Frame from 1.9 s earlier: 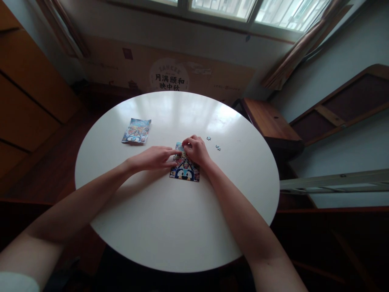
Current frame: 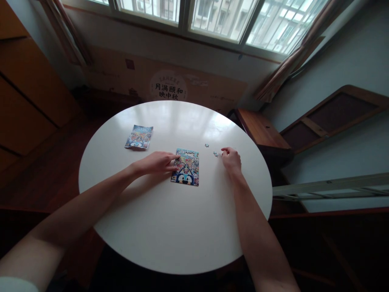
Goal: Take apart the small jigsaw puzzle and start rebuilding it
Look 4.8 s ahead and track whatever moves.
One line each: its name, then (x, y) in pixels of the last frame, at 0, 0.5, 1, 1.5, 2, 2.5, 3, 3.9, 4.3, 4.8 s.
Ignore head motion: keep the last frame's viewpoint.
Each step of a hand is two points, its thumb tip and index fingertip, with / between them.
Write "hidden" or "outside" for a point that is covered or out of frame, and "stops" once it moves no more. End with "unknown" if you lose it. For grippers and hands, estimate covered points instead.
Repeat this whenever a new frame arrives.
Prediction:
small jigsaw piece: (216, 154) (215, 154) (196, 146) (187, 153) (187, 153) hidden hidden hidden hidden hidden
right hand: (224, 153)/(219, 151) (216, 155)/(217, 156) (197, 147)/(195, 146) (190, 153)/(186, 153) (189, 153)/(185, 153) (193, 152)/(187, 152) (206, 149)/(207, 143) (206, 150)/(205, 147) stops

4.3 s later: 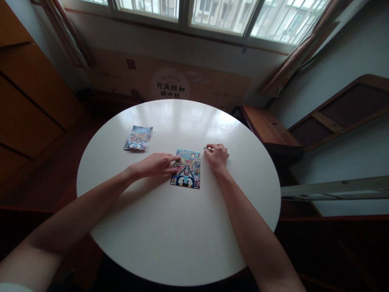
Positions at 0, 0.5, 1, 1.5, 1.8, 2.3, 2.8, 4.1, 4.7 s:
small jigsaw piece: (205, 148) (204, 149) (204, 149) (204, 147) (195, 149) (193, 154) (193, 155) hidden hidden
left hand: (178, 170)/(181, 159) (178, 170)/(182, 159) (178, 170)/(181, 159) (178, 170)/(181, 159) (178, 171)/(181, 159) (178, 170)/(182, 159) (178, 171)/(181, 159) (178, 171)/(182, 159) (175, 154)/(176, 145)
right hand: (207, 150)/(207, 146) (207, 150)/(207, 146) (206, 151)/(207, 151) (205, 148)/(205, 146) (196, 149)/(193, 148) (194, 154)/(191, 153) (194, 154)/(190, 153) (200, 153)/(193, 157) (178, 160)/(182, 154)

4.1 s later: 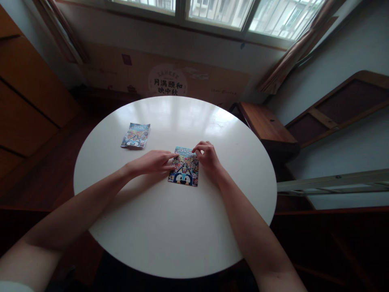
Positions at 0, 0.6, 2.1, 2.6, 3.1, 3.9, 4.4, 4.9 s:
small cartoon jigsaw puzzle: (184, 167) (182, 166) (221, 142) stops
puzzle reference picture sheet: (136, 135) (136, 135) (165, 142) (224, 126) (240, 144) (236, 143) stops
left hand: (177, 168)/(180, 156) (173, 151)/(174, 142) (169, 143)/(168, 133) (164, 142)/(166, 138) (168, 147)/(169, 142) (175, 159)/(171, 140) unknown
right hand: (198, 150)/(191, 154) (177, 157)/(180, 151) (173, 155)/(168, 150) (235, 132)/(233, 130) (250, 151)/(245, 144) (197, 141)/(202, 133) (180, 152)/(190, 140) unknown

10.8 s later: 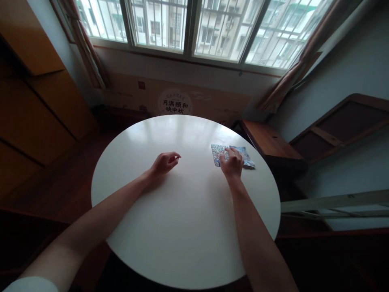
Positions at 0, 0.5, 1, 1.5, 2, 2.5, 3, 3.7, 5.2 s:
small cartoon jigsaw puzzle: (221, 155) (222, 155) (199, 157) (188, 161) (185, 160) (185, 159) (185, 159) (185, 161) (184, 163)
left hand: (177, 160)/(181, 159) (183, 171)/(187, 172) (183, 167)/(187, 168) (186, 182)/(190, 167) (184, 176)/(187, 169) (184, 172)/(184, 171) (182, 165)/(182, 167) (181, 159)/(181, 158) (182, 160)/(181, 158)
right hand: (223, 154)/(224, 149) (220, 157)/(227, 154) (199, 167)/(201, 157) (196, 163)/(200, 167) (187, 174)/(187, 166) (187, 171)/(186, 173) (188, 168)/(188, 169) (192, 168)/(189, 168) (187, 170)/(187, 162)

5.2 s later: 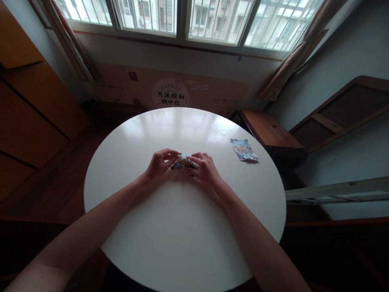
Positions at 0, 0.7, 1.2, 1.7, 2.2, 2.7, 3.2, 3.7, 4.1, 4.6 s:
small cartoon jigsaw puzzle: (183, 161) (183, 163) (183, 164) (183, 166) (187, 165) (184, 164) (182, 164) (187, 167) (191, 167) (187, 167)
left hand: (180, 158)/(179, 156) (180, 164)/(183, 157) (181, 164)/(184, 157) (175, 161)/(179, 154) (181, 167)/(183, 158) (182, 169)/(183, 157) (181, 166)/(185, 155) (181, 164)/(185, 156) (184, 170)/(186, 160) (182, 168)/(188, 159)
right hand: (186, 168)/(185, 160) (186, 167)/(186, 158) (189, 162)/(185, 160) (194, 161)/(191, 159) (192, 169)/(193, 162) (189, 168)/(187, 163) (187, 167)/(184, 159) (191, 163)/(189, 156) (201, 159)/(200, 156) (190, 166)/(188, 160)

